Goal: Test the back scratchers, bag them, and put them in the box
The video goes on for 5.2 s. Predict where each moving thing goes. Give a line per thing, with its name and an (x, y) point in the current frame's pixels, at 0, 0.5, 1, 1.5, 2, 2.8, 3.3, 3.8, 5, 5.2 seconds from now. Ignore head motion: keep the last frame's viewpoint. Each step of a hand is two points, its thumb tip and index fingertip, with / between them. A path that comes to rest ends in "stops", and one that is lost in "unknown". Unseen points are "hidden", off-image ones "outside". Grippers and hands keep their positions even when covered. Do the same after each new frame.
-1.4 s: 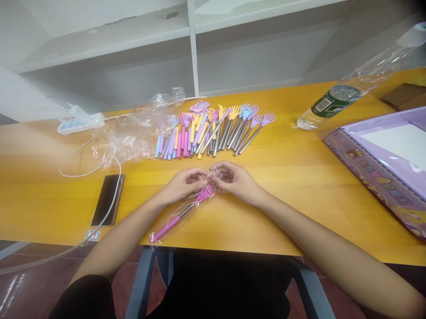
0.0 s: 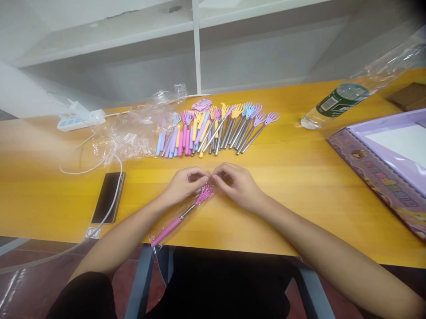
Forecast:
pink back scratcher in clear plastic bag: (183, 216) (183, 218) (187, 222) (188, 224) (184, 220) (185, 230) (192, 227) (192, 220) (190, 212) (191, 214)
left hand: (210, 179)/(210, 179) (211, 181)/(210, 183) (208, 178)/(204, 180) (210, 177)/(205, 181) (209, 178)/(203, 181) (211, 178)/(205, 174) (209, 180)/(210, 166) (200, 169)/(202, 164) (191, 164)/(193, 154) (191, 164)/(194, 154)
right hand: (213, 178)/(214, 180) (214, 182)/(215, 184) (221, 174)/(223, 174) (216, 177)/(218, 171) (221, 166)/(223, 164) (210, 178)/(215, 182) (221, 159)/(224, 155) (207, 101)/(203, 100) (209, 103)/(210, 92) (211, 108)/(215, 104)

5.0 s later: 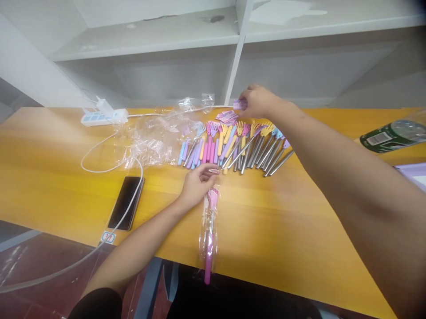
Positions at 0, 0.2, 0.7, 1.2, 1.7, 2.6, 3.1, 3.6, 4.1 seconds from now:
pink back scratcher in clear plastic bag: (210, 230) (211, 233) (211, 239) (211, 240) (213, 242) (217, 246) stops
small purple label card: (240, 105) (256, 111) (249, 182) (252, 189) (247, 185) (238, 176) (235, 181) (236, 185) (234, 187)
left hand: (215, 179)/(218, 168) (216, 179)/(219, 169) (223, 177)/(222, 172) (224, 178)/(223, 175) (225, 188)/(227, 173) (233, 193)/(233, 178) stops
right hand: (237, 115)/(240, 104) (246, 124)/(250, 120) (246, 184)/(245, 173) (247, 186)/(248, 184) (255, 182)/(257, 181) (246, 178)/(248, 179) (243, 182)/(244, 182) (244, 184)/(245, 184) (244, 186)/(243, 186)

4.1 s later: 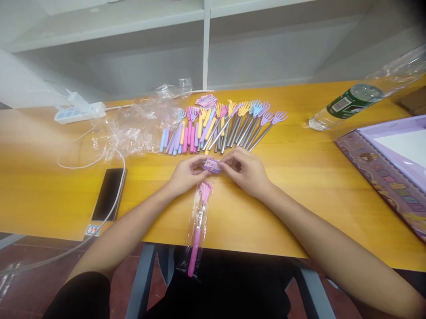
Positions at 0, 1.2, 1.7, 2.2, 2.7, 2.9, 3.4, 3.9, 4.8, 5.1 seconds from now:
pink back scratcher in clear plastic bag: (199, 224) (200, 222) (199, 220) (202, 217) (202, 216) (203, 216) (202, 216) (220, 177) (241, 160) (241, 159)
small purple label card: (212, 167) (210, 169) (210, 169) (213, 166) (214, 167) (213, 167) (214, 165) (249, 136) (289, 118) (289, 119)
left hand: (210, 175)/(214, 159) (211, 167)/(213, 155) (208, 166)/(210, 151) (209, 165)/(206, 151) (210, 165)/(209, 163) (208, 166)/(208, 162) (210, 165)/(205, 160) (219, 178)/(216, 177) (222, 181)/(219, 183) (222, 179)/(218, 182)
right hand: (221, 163)/(221, 165) (219, 168)/(217, 168) (216, 168)/(220, 156) (218, 165)/(218, 156) (221, 165)/(216, 163) (223, 164)/(217, 163) (217, 168)/(216, 156) (250, 139)/(252, 145) (265, 133)/(264, 143) (262, 136)/(266, 147)

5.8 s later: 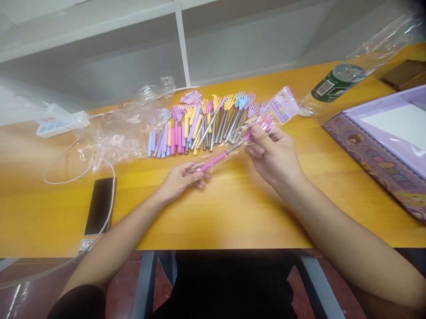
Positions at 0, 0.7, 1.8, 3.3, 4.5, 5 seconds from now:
pink back scratcher in clear plastic bag: (233, 149) (240, 146) (228, 148) (230, 158) (227, 142) (221, 146)
small purple label card: (284, 105) (289, 110) (278, 129) (263, 124) (256, 77) (232, 92)
left hand: (207, 174)/(207, 171) (202, 173)/(195, 171) (191, 159)/(190, 154) (208, 182)/(205, 182) (207, 181)/(198, 178) (208, 183)/(198, 181)
right hand: (253, 127)/(257, 136) (266, 118)/(266, 128) (247, 131)/(250, 136) (245, 132)/(248, 136) (208, 183)/(207, 184) (204, 188)/(204, 188)

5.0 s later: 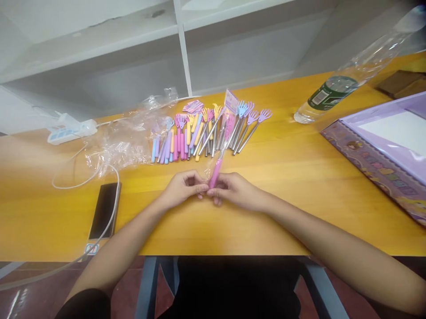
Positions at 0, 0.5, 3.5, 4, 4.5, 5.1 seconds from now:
small purple label card: (232, 102) (235, 111) hidden hidden hidden hidden
left hand: (210, 188)/(200, 186) (210, 186)/(204, 188) (201, 181)/(205, 182) (188, 171)/(193, 169) (183, 168)/(189, 169) (158, 157)/(164, 155)

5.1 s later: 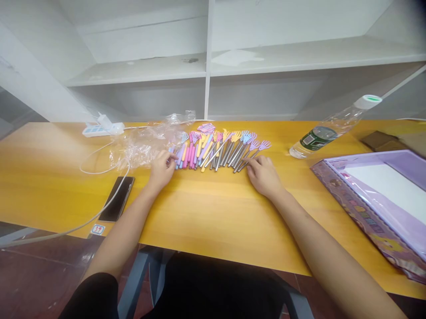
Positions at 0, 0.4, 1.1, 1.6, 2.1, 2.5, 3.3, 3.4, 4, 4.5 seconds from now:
metal back scratcher with purple claw: (252, 157) (252, 156) (251, 169) (243, 173) (249, 171) (248, 171) (244, 176) (245, 175) (243, 176) (242, 179)
left hand: (172, 161)/(177, 160) (183, 168)/(189, 171) (185, 172)/(190, 177) (190, 167)/(194, 167) (202, 152)/(199, 149) (200, 155)/(197, 157) (195, 174)/(195, 179) (195, 172)/(195, 176) (199, 175)/(203, 175) (199, 176)/(203, 176)
right hand: (248, 166)/(242, 160) (251, 164)/(245, 159) (245, 171)/(241, 167) (237, 173)/(235, 172) (241, 169)/(239, 171) (241, 170)/(238, 171) (237, 177)/(233, 176) (239, 176)/(235, 174) (238, 178)/(236, 179) (237, 180)/(234, 180)

